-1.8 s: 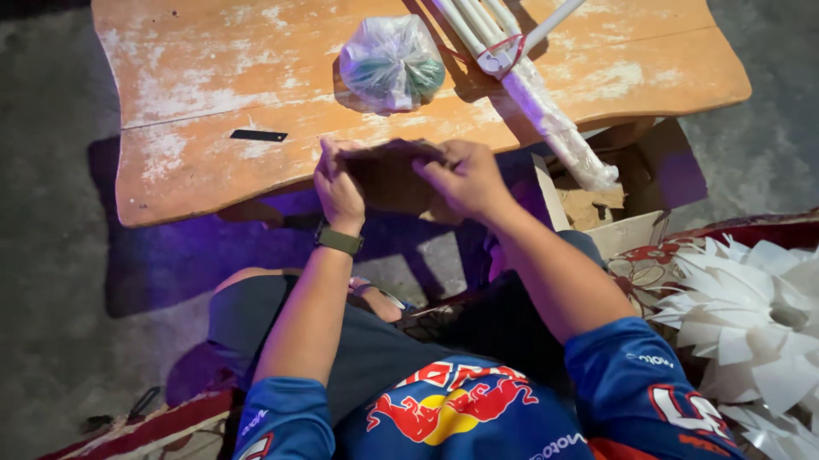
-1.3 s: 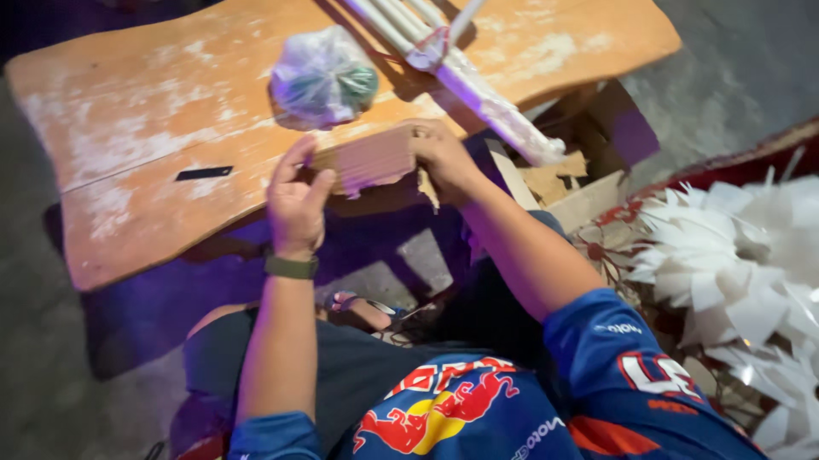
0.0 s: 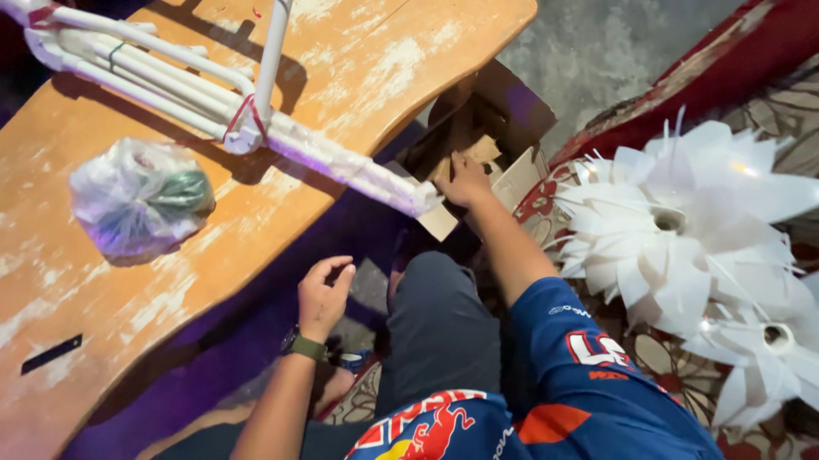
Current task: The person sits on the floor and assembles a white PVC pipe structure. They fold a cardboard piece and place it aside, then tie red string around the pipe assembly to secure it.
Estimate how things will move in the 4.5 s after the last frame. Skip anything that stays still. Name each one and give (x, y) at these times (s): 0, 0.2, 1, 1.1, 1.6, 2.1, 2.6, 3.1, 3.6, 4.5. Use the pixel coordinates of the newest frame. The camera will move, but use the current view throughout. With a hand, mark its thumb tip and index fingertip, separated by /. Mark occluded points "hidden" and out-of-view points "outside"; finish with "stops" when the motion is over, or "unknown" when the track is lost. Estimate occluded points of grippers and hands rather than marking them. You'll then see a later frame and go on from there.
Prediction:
brown cardboard piece: (471, 156) (470, 160) (459, 172) stops
white PVC pipe bundle: (166, 92) (166, 92) (166, 92) (166, 92) (166, 92) (166, 92) (153, 85) (89, 8) outside outside
left hand: (352, 268)/(348, 259) (356, 263)/(353, 256) (392, 259)/(384, 248) (389, 257)/(382, 245) (363, 246)/(361, 245) (187, 292)/(185, 289) (170, 295)/(172, 292) (149, 299)/(154, 295) (115, 304)/(125, 287) (29, 321)/(69, 292)
right hand: (436, 180)/(456, 151) (438, 197)/(455, 170) (481, 154)/(493, 159) (507, 140)/(520, 143) (516, 123)/(521, 127) (358, 192)/(360, 120) (362, 166)/(361, 143) (333, 178)/(337, 134) (209, 290)/(202, 252) (146, 381)/(123, 356)

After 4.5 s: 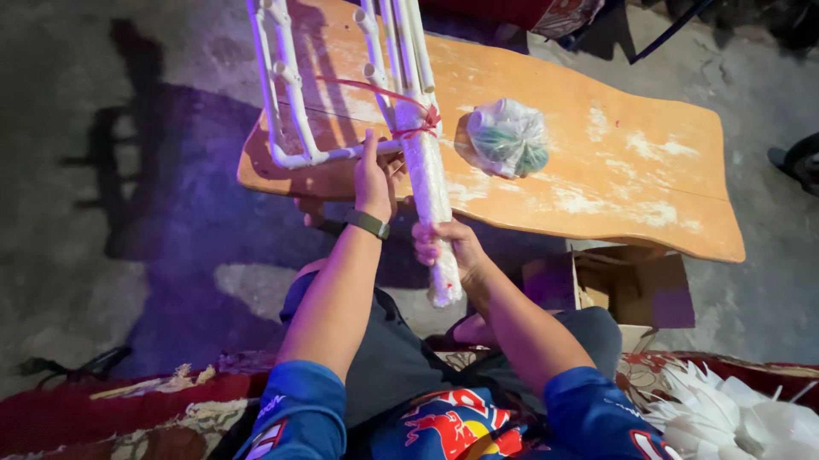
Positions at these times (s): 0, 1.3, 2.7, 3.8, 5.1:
white PVC pipe bundle: (403, 61) (401, 75) (405, 71) (408, 82) (475, 121)
clear plastic bag of green and white parts: (507, 138) (527, 130) (610, 134) stops
black cutter blade: (398, 156) (398, 156) hidden (508, 162) (524, 160)
left hand: (369, 132)/(393, 141) (385, 138)/(361, 125) (395, 138)/(364, 128) (411, 183)/(376, 133) (369, 157)/(380, 124)
right hand: (440, 229)/(411, 203) (468, 166)/(473, 136) (418, 209)/(411, 194) (520, 170)/(513, 152) (521, 179)/(534, 160)

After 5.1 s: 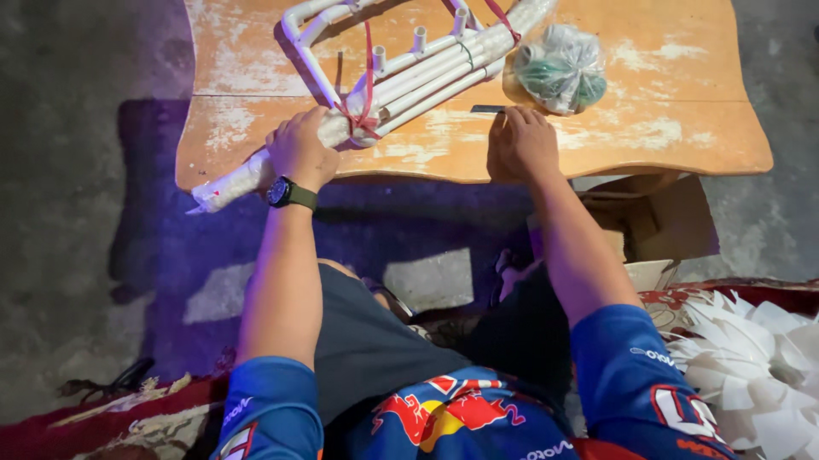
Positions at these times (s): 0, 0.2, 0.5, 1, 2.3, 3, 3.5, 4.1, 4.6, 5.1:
black cutter blade: (491, 110) (492, 107) (509, 107) (513, 98) stops
red plastic string: (361, 121) (361, 121) (361, 121) (361, 121) (371, 131) (380, 143) (379, 141) (385, 142) stops
left hand: (322, 145)/(325, 109) (329, 151)/(332, 118) (338, 164)/(340, 129) (389, 150)/(373, 111) (367, 150)/(356, 151) (366, 149)/(355, 120) (364, 145)/(356, 122) (364, 146)/(357, 117) (368, 139)/(369, 127) (368, 141)/(370, 124)
right hand: (497, 130)/(508, 107) (485, 135)/(491, 111) (504, 120)/(513, 116) (401, 158)/(405, 141) (388, 147)/(391, 126) (381, 153)/(392, 151) (394, 165)/(401, 164) (407, 191)/(414, 188) (418, 166)/(424, 176) (420, 170)/(427, 177)

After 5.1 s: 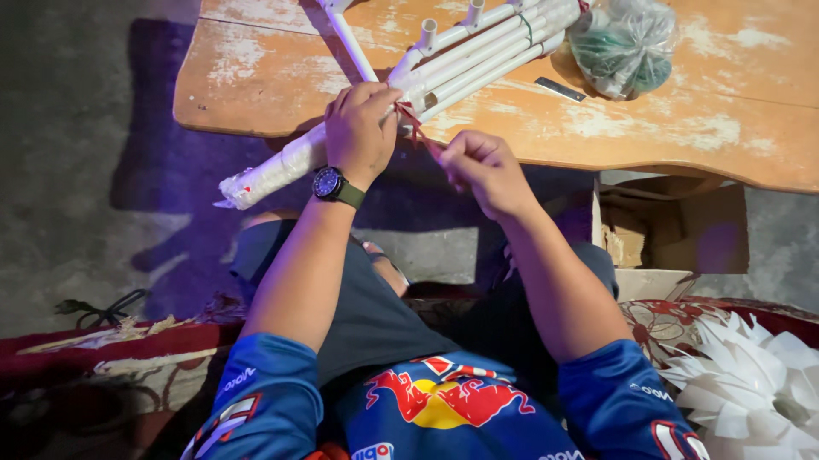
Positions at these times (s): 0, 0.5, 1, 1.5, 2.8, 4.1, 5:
red plastic string: (412, 123) (412, 122) (408, 118) (411, 123) (410, 130) (412, 137) (414, 144)
left hand: (394, 114)/(399, 96) (393, 117)/(396, 91) (390, 117)/(399, 95) (395, 116)/(399, 88) (393, 117)/(398, 86) (390, 129)/(398, 81) (405, 119)/(411, 108)
right hand: (445, 156)/(452, 165) (422, 150)/(427, 135) (399, 164)/(401, 149) (398, 164)/(418, 106) (401, 170)/(412, 157) (467, 153)/(477, 122) (428, 156)/(435, 118)

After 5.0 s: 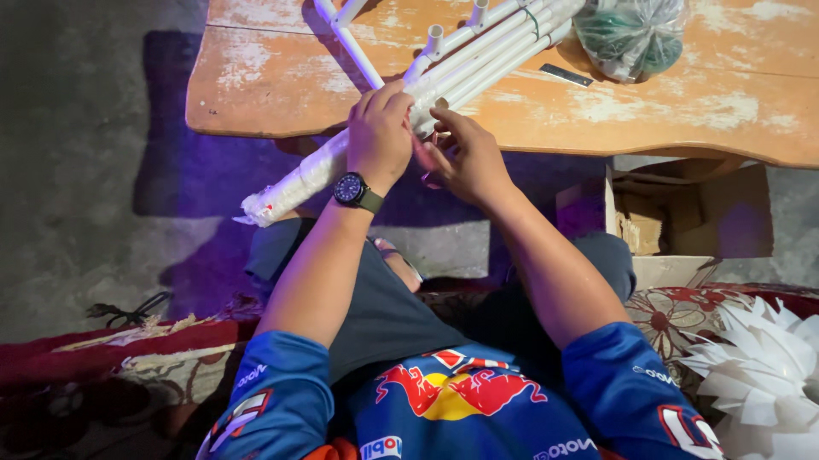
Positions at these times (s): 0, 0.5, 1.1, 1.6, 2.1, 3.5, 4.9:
red plastic string: (415, 138) (423, 140) (403, 144) (403, 121) (401, 140) (412, 128) (442, 140)
left hand: (404, 114)/(409, 102) (409, 114)/(410, 103) (393, 100)/(394, 95) (395, 114)/(403, 84) (393, 113)/(393, 112) (407, 145)/(401, 92) (404, 118)/(403, 105)
right hand: (429, 149)/(434, 110) (421, 148)/(426, 113) (426, 150)/(433, 112) (424, 153)/(431, 113) (410, 170)/(409, 125) (422, 160)/(428, 170) (488, 174)/(475, 187)

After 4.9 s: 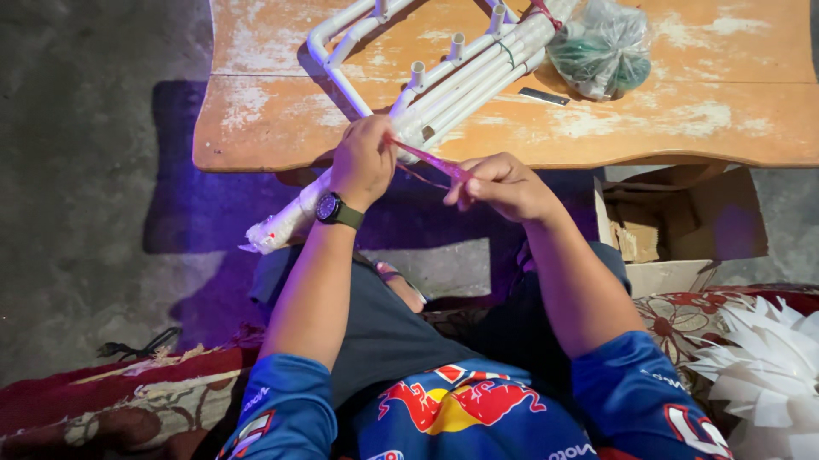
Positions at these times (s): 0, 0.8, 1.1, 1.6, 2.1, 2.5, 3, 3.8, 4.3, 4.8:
red plastic string: (429, 158) (452, 187) (474, 150) (474, 148) (454, 162) (454, 157) (409, 187) (453, 241) (404, 163) (408, 170)
left hand: (392, 140)/(390, 128) (484, 217)/(456, 138) (452, 171)/(451, 169) (427, 158)/(433, 166) (419, 157)/(425, 167) (431, 168)/(437, 186) (398, 138)/(411, 143) (429, 169)/(440, 179) (371, 125)/(397, 137) (391, 131)/(412, 132)
right hand: (473, 188)/(462, 201) (467, 196)/(484, 212) (507, 129)/(506, 144) (512, 122)/(537, 91) (452, 194)/(456, 178) (458, 156)/(464, 157) (416, 216)/(418, 212) (434, 190)/(435, 184) (421, 182)/(421, 181) (426, 197)/(422, 190)

